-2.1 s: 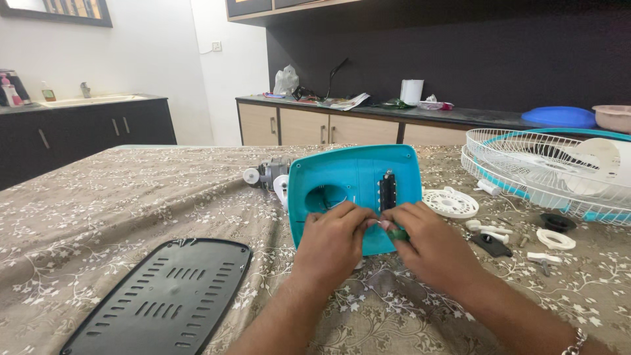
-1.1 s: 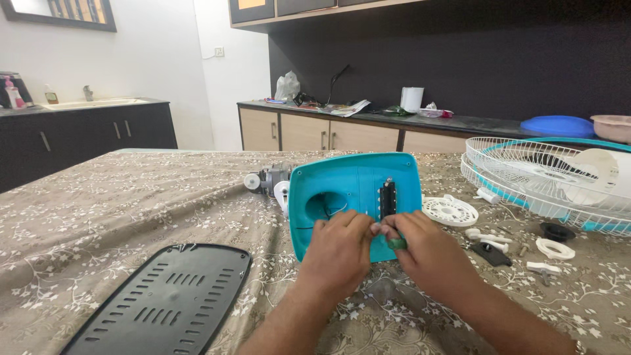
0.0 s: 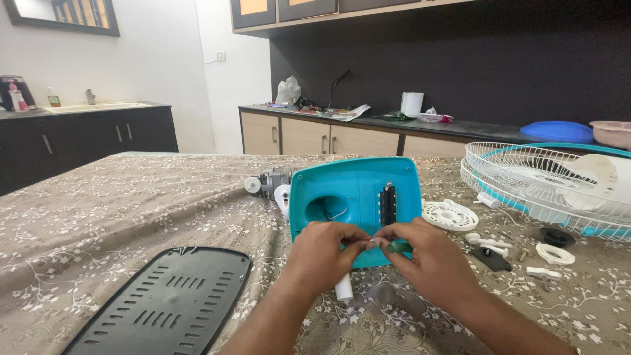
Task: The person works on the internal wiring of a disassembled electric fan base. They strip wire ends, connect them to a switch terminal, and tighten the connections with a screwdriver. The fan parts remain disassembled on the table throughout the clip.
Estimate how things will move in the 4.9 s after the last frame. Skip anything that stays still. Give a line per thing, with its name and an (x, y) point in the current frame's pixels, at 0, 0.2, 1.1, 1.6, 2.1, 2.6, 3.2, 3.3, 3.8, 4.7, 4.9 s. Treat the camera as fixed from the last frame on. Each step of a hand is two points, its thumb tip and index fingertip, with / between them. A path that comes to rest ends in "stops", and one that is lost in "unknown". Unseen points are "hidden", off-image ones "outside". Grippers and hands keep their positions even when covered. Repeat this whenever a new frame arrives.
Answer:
white cylindrical capacitor with wires: (343, 287) (345, 290) (345, 293) (344, 289) (343, 285) (354, 279) hidden hidden hidden (352, 291) (348, 293)
left hand: (373, 244)/(366, 241) (371, 245)/(365, 246) (379, 244)/(376, 240) (366, 242)/(368, 245) (374, 237)/(372, 233) (379, 242)/(375, 240) (372, 243)/(367, 244) (373, 238)/(369, 239) (370, 236)/(371, 235) (379, 239)/(380, 245) (379, 236)/(385, 251)
right hand: (379, 249)/(379, 237) (376, 249)/(379, 241) (382, 236)/(390, 255) (396, 249)/(384, 231) (393, 243)/(385, 220) (404, 255)/(388, 228) (379, 243)/(380, 236) (381, 239)/(383, 232) (384, 239)/(384, 229) (413, 252)/(394, 231) (416, 254)/(391, 233)

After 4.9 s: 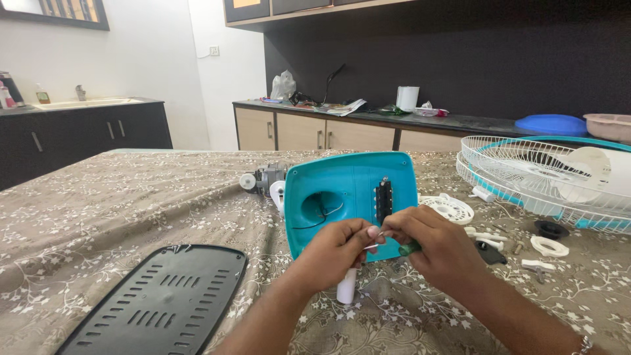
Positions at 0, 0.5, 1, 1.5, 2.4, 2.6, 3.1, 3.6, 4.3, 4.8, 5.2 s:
green-handled screwdriver: (408, 248) (410, 250) (401, 237) (399, 229) (397, 233) (395, 238) (412, 237) (423, 219) (412, 227) (408, 229) (388, 225)
white cylindrical capacitor with wires: (346, 287) (335, 291) hidden hidden (345, 274) (339, 282) hidden hidden hidden hidden hidden
left hand: (377, 230)/(383, 244) (383, 241)/(376, 240) (378, 229)/(372, 228) (366, 230)/(365, 230) (363, 230)/(365, 231) (367, 234)/(365, 234) (375, 280)/(377, 271) (378, 279)/(379, 269) (376, 280)/(379, 275) (373, 280)/(377, 278) (378, 284)/(370, 277)
right hand: (414, 247)/(389, 226) (415, 249)/(392, 224) (388, 231)/(385, 218) (380, 225)/(378, 227) (376, 235)/(381, 230) (384, 243)/(378, 227) (405, 207)/(394, 226) (423, 200)/(425, 232) (410, 208)/(416, 239) (405, 210)/(412, 241) (386, 202)/(395, 239)

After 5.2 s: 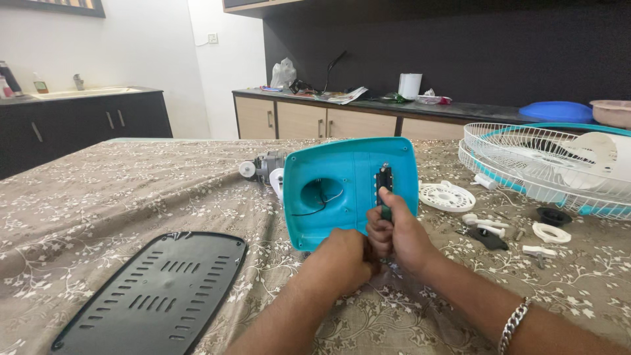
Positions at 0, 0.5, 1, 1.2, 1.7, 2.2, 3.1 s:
green-handled screwdriver: (385, 213) (369, 215) (381, 210) (389, 207) (396, 206) (409, 211) (602, 76)
white cylindrical capacitor with wires: hidden hidden (333, 299) (331, 299) (332, 294) (305, 291) hidden
left hand: (375, 271)/(368, 264) (361, 269)/(354, 268) (362, 271)/(362, 272) (367, 273)/(360, 271) (374, 275)/(357, 273) (345, 270)/(326, 268) (374, 243)/(373, 240)
right hand: (384, 190)/(392, 226) (363, 194)/(376, 227) (379, 189)/(388, 225) (388, 186)/(393, 222) (397, 184)/(400, 220) (413, 185)/(413, 223) outside

